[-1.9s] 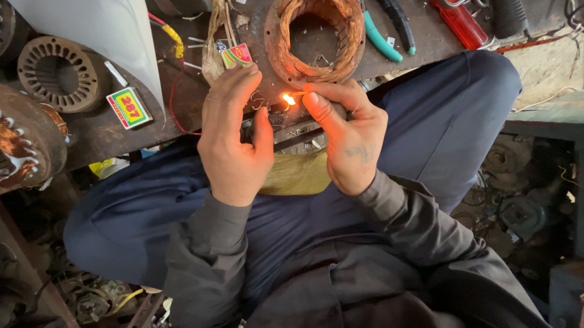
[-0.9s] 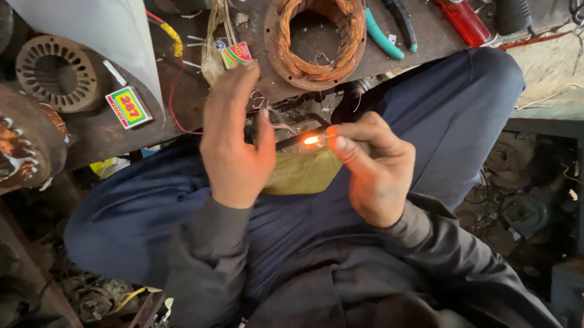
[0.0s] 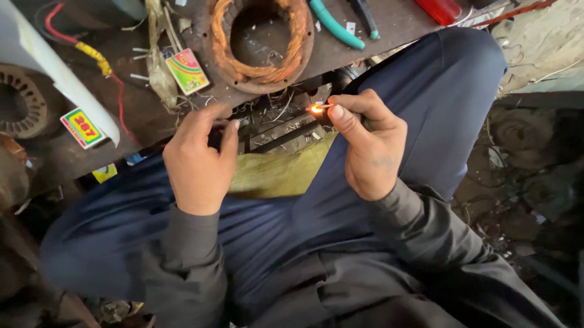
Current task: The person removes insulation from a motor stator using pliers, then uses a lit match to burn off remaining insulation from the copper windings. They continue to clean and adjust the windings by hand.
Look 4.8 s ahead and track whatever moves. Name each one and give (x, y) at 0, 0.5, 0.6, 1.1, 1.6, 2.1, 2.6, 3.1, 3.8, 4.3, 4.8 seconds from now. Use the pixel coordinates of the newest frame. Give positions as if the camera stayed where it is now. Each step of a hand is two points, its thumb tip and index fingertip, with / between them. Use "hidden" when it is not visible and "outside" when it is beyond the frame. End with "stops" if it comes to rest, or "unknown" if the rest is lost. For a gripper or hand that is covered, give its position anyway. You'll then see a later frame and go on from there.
wooden matchstick: (324, 107) (359, 16) (349, 26) (337, 106) (304, 92) (303, 93) hidden hidden hidden hidden hidden
left hand: (232, 123)/(222, 107) (262, 113)/(254, 101) (262, 110)/(254, 99) (268, 105)/(250, 100) (270, 105)/(253, 102) (270, 106)/(253, 107) (283, 108)/(247, 121) (270, 113)/(239, 123) (246, 132)/(218, 133) (224, 103)/(175, 97) (236, 108)/(188, 94)
right hand: (333, 111)/(333, 100) (373, 13)/(369, 6) (364, 25)/(360, 20) (349, 103)/(351, 98) (315, 96)/(314, 82) (315, 99)/(314, 85) (332, 130)/(328, 117) (283, 108)/(257, 85) (278, 106)/(254, 82) (252, 106)/(229, 79) (246, 92)/(226, 74)

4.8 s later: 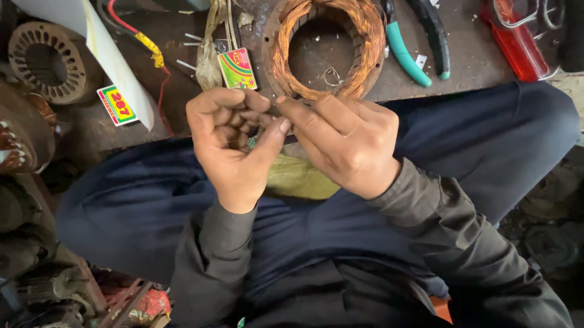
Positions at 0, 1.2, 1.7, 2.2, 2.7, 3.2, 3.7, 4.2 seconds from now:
left hand: (282, 126)/(237, 104) (234, 169)/(219, 141) (291, 205)/(252, 215) (319, 137)/(286, 123) (379, 144)/(376, 141) (383, 110)/(392, 102) (383, 111)/(386, 99) (387, 145)/(381, 145)
right hand: (299, 118)/(286, 100) (299, 116)/(288, 102) (351, 130)/(368, 113) (378, 97)/(390, 79) (402, 64)/(410, 45) (398, 61)/(420, 49) (488, 49)/(498, 50) (410, 67)/(427, 52)

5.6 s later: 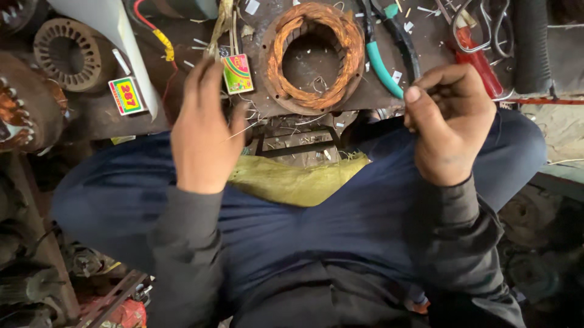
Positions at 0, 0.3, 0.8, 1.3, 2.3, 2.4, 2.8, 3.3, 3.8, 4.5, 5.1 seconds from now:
colourful matchbox: (237, 74) (224, 80) (100, 281) (346, 179) (311, 155) (312, 154) (307, 146) (333, 168) (354, 163) (348, 170) (358, 169)
wooden matchstick: hidden hidden hidden hidden hidden hidden (348, 164) (359, 206) (410, 159) (427, 135) (393, 82)
left hand: (243, 105)/(218, 68) (244, 112)/(202, 60) (238, 148)/(190, 100) (356, 217)/(325, 162) (312, 156)/(299, 159) (317, 157)/(298, 165) (309, 154)/(291, 154) (339, 186)/(332, 142) (339, 168)/(356, 147) (350, 186)/(343, 159) (363, 182)/(358, 163)
right hand: (413, 90)/(424, 91) (410, 89)/(421, 90) (410, 85)/(420, 88) (356, 204)/(371, 163) (347, 177)/(359, 156) (348, 165)/(349, 151) (352, 172)/(366, 165) (359, 214)/(369, 205) (405, 177)/(408, 152) (430, 131)/(443, 121) (412, 72)/(403, 63)

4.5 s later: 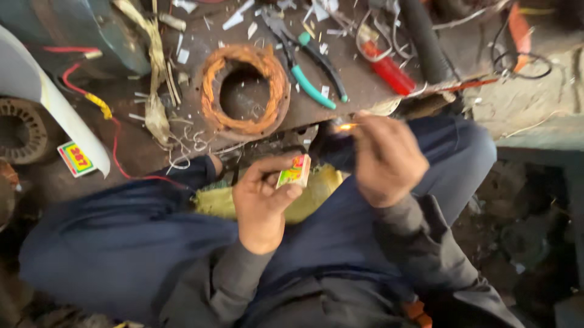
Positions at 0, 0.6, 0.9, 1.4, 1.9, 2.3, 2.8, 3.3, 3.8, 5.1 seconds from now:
colourful matchbox: (294, 172) (305, 170) (305, 172) (303, 170) (301, 169) (288, 163) (231, 142) (200, 131) stops
wooden matchstick: (349, 126) (310, 86) (308, 82) (305, 77) (308, 87) (307, 85) (325, 77) hidden hidden hidden
left hand: (298, 186)/(287, 163) (311, 181)/(304, 164) (311, 182)/(305, 166) (310, 181)/(304, 164) (307, 178)/(303, 165) (292, 170)/(288, 159) (250, 149)/(224, 140) (203, 147)/(187, 147) (180, 175)/(158, 149) (191, 165)/(167, 143)
right hand: (352, 122)/(358, 110) (322, 74)/(314, 67) (319, 72)/(310, 66) (319, 66)/(308, 61) (320, 76)/(310, 71) (320, 74)/(310, 69) (343, 71)/(338, 59) (347, 247)/(357, 240) (287, 96)/(285, 86) (296, 92)/(302, 92)

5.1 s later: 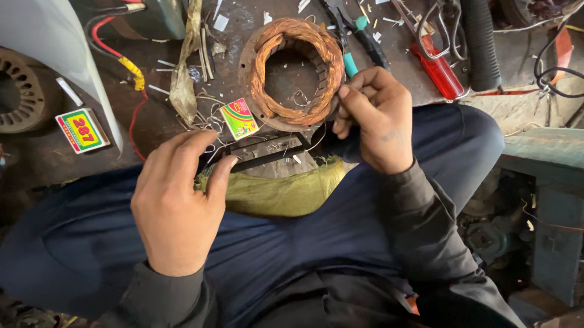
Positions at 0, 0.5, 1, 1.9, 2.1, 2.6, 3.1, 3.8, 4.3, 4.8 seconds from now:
stator with copper windings: (294, 74) (294, 74) (294, 74) (294, 74) (294, 74) (294, 74) (314, 79) (386, 94) (579, 175) (508, 197)
left hand: (230, 158)/(210, 132) (230, 157)/(211, 130) (231, 155)/(201, 119) (265, 122)/(277, 112) (110, 111)/(86, 94) (252, 126)/(237, 107) (301, 136)/(251, 75) (375, 161)/(313, 40) (581, 292)/(543, 145) (531, 280)/(554, 277)
right hand: (345, 88)/(349, 89) (360, 97)/(359, 99) (370, 101)/(366, 99) (390, 86)/(387, 58) (385, 75)/(383, 41) (376, 86)/(378, 47) (357, 91)/(358, 51) (417, 110)/(394, 62) (529, 162)/(470, 115) (469, 151)/(430, 130)

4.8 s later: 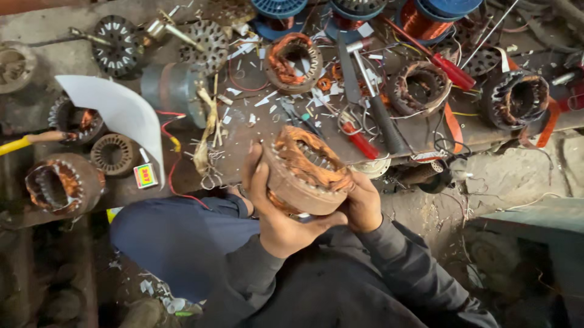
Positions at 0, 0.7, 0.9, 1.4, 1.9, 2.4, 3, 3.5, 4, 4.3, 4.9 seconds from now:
stator with copper windings: (307, 171) (242, 187) (240, 186) (250, 159) (260, 165) (250, 175) (233, 173) (226, 157) (220, 158) (213, 157) (227, 168)
small white insulation strip: hidden hidden hidden hidden hidden (281, 196) (268, 193) (266, 188) (263, 184) (267, 190) hidden
left hand: (343, 222)/(260, 166) (280, 239)/(208, 159) (283, 237)/(203, 159) (286, 205)/(223, 145) (280, 225)/(219, 158) (213, 182)/(254, 163) (197, 188)/(239, 162) (194, 193)/(237, 167) (184, 199)/(224, 175) (178, 199)/(231, 169) (189, 206)/(240, 181)
right hand: (344, 175)/(325, 168) (323, 194)/(316, 171) (322, 193)/(315, 170) (309, 172)/(302, 150) (303, 196)/(300, 165) (284, 213)/(283, 169) (264, 202)/(279, 189) (283, 197)/(282, 190) (269, 185)/(272, 176) (282, 213)/(265, 201) (271, 232)/(263, 226)

